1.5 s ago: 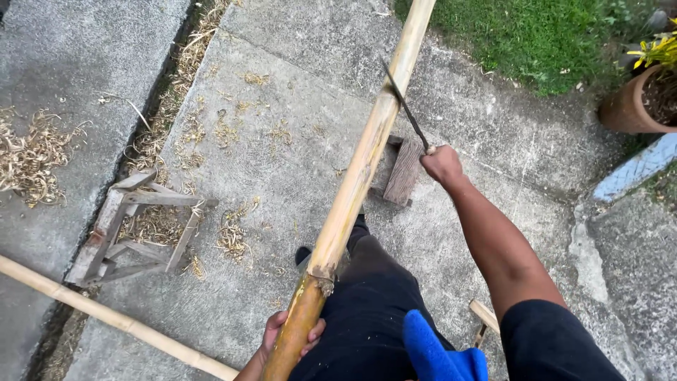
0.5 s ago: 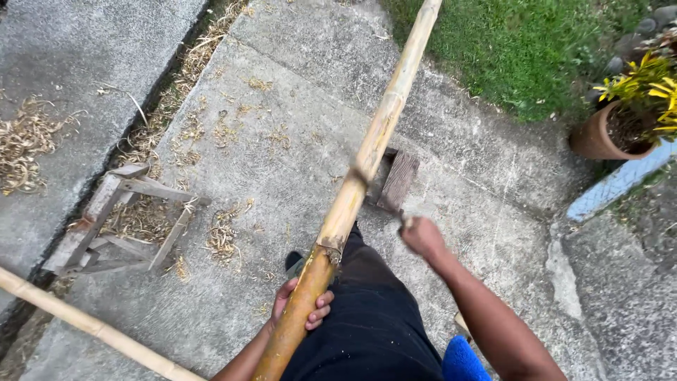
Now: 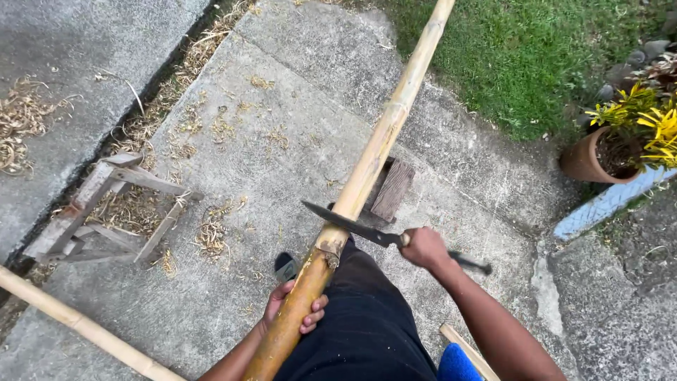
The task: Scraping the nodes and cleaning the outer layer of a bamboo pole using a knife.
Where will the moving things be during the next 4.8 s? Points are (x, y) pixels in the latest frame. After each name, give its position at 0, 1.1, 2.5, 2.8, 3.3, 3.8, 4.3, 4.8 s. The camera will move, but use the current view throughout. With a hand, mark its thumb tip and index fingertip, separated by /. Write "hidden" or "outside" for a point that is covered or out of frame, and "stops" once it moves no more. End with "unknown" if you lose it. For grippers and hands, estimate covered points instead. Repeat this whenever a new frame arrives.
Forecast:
partly scraped yellow bamboo pole: (363, 178) (357, 246) (353, 227) (365, 214) (379, 201) (376, 197) (378, 193) (351, 237)
long knife with black tubular handle: (389, 239) (434, 206) (417, 230) (373, 286) (393, 231) (417, 196) (432, 231) (471, 348)
left hand: (290, 282)/(321, 289) (285, 356)/(320, 366) (286, 342)/(312, 357) (290, 345)/(313, 359) (295, 343)/(318, 363) (286, 342)/(322, 340) (288, 349)/(320, 348) (297, 332)/(314, 335)
right hand: (410, 235)/(412, 243) (437, 234)/(439, 245) (421, 262)/(429, 271) (391, 277)/(391, 273) (406, 235)/(409, 240) (417, 212)/(420, 217) (421, 212)/(422, 216) (465, 342)/(459, 350)

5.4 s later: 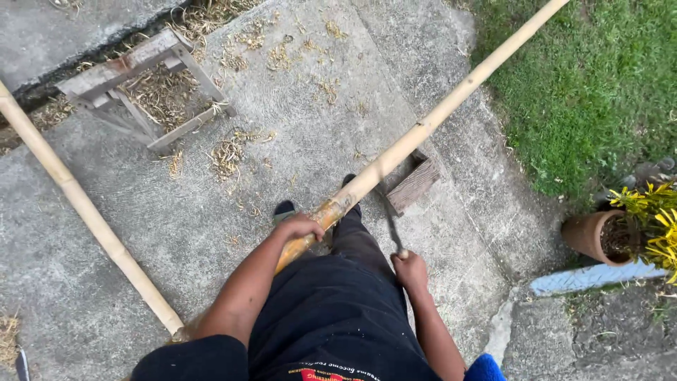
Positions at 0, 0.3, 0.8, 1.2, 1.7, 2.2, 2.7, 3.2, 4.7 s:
partly scraped yellow bamboo pole: (387, 161) (377, 165) (380, 162) (383, 165) (389, 158) (407, 138) (432, 103) (403, 136) (211, 20)
long knife with black tubular handle: (398, 243) (368, 231) (373, 230) (373, 229) (402, 203) (450, 235) (478, 208) (457, 129) hidden
left hand: (318, 237)/(310, 229) (319, 232)/(310, 221) (319, 234)/(314, 226) (322, 237)/(316, 230) (323, 238)/(316, 228) (325, 228)/(321, 224) (337, 211)/(332, 205) (358, 192)/(342, 184) outside
right hand: (393, 254)/(399, 257) (374, 238)/(379, 238) (379, 233)/(381, 233) (379, 233)/(382, 234) (400, 221)/(403, 229) (438, 222)/(439, 227) (483, 184)/(476, 192) (478, 114)/(451, 102) outside

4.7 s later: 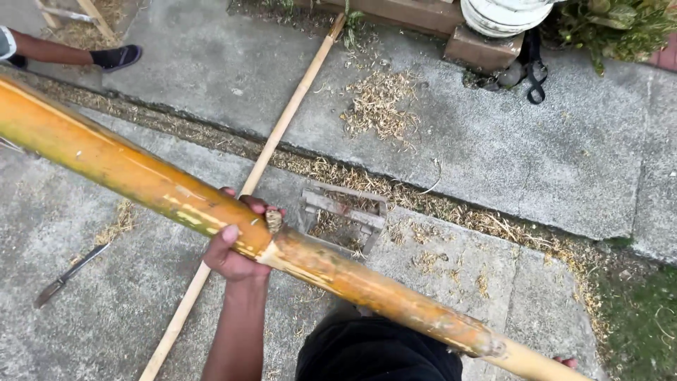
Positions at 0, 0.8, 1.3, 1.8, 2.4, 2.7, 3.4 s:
partly scraped yellow bamboo pole: (301, 257) (419, 235) (494, 277) (500, 161) (617, 57) (590, 43) (428, 143)
long knife with black tubular handle: hidden (532, 309) (580, 315) outside outside (607, 285) (639, 199)
left hand: (234, 230)/(232, 190) (164, 101)/(184, 61) unknown
right hand: (473, 310)/(459, 280) (553, 263)/(547, 232) (615, 314)/(604, 280) outside outside outside/(667, 279) (663, 207)/(663, 180)

